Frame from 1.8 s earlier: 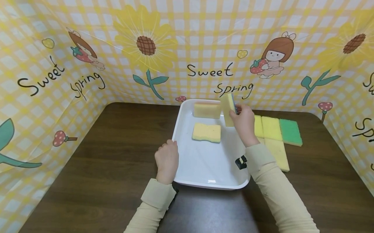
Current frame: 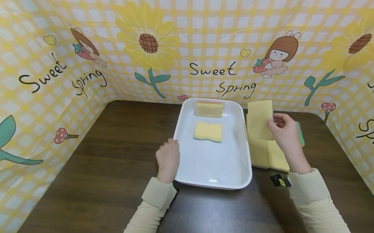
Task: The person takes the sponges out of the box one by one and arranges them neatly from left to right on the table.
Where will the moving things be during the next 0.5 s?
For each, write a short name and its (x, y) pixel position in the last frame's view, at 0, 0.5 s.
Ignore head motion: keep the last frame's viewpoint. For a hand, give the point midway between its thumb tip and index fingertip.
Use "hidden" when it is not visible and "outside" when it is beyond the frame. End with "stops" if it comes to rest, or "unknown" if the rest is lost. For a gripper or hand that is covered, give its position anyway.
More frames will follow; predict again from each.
pale yellow sponge with green backing: (260, 120) (277, 131)
right hand: (263, 117) (281, 127)

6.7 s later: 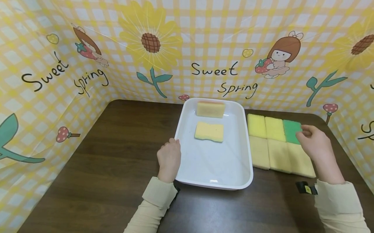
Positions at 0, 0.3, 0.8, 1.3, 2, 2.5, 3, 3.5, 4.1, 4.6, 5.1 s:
right hand: (292, 127) (273, 115) (238, 117) (217, 123) (204, 131) (202, 134) (203, 134) (205, 134) (202, 137) (201, 134) (202, 132)

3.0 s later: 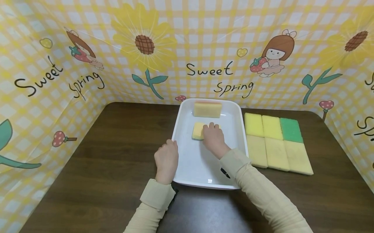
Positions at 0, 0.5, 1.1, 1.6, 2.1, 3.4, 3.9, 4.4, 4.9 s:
wavy yellow and gray sponge: (200, 131) (200, 131) (201, 135) (200, 133) (201, 129) (202, 126) (204, 126) (210, 126) (225, 126)
right hand: (200, 135) (202, 134) (199, 137) (198, 135) (199, 132) (202, 125) (204, 122) (210, 122) (226, 121)

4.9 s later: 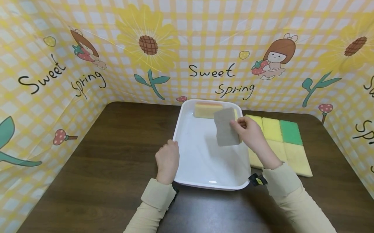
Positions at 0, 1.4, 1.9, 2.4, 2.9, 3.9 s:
wavy yellow and gray sponge: (227, 127) (275, 152) (274, 170) (264, 182) (263, 186) (262, 187)
right hand: (227, 122) (282, 146) (279, 163) (269, 176) (266, 180) (263, 179)

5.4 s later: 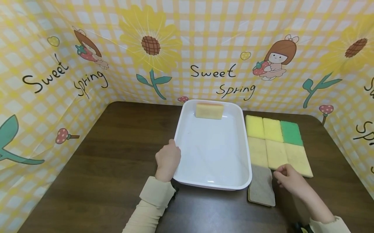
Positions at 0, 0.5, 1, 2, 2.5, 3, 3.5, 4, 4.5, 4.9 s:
yellow sponge with orange backing: (209, 111) (209, 111) (209, 111) (208, 111) (206, 111) (205, 112) (210, 111) (223, 99) (238, 99) (254, 107)
right hand: (268, 170) (253, 129) (221, 110) (210, 111) (207, 110) (205, 112) (211, 112) (224, 104) (240, 101) (257, 108)

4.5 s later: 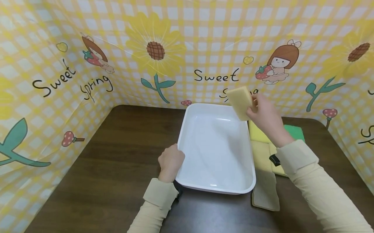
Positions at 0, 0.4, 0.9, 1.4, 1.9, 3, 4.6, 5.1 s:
yellow sponge with orange backing: (241, 103) (257, 111) (278, 122) (293, 132) (301, 144) (304, 170) (298, 194) (295, 195)
right hand: (243, 104) (260, 111) (280, 124) (295, 132) (304, 145) (308, 167) (299, 192) (296, 194)

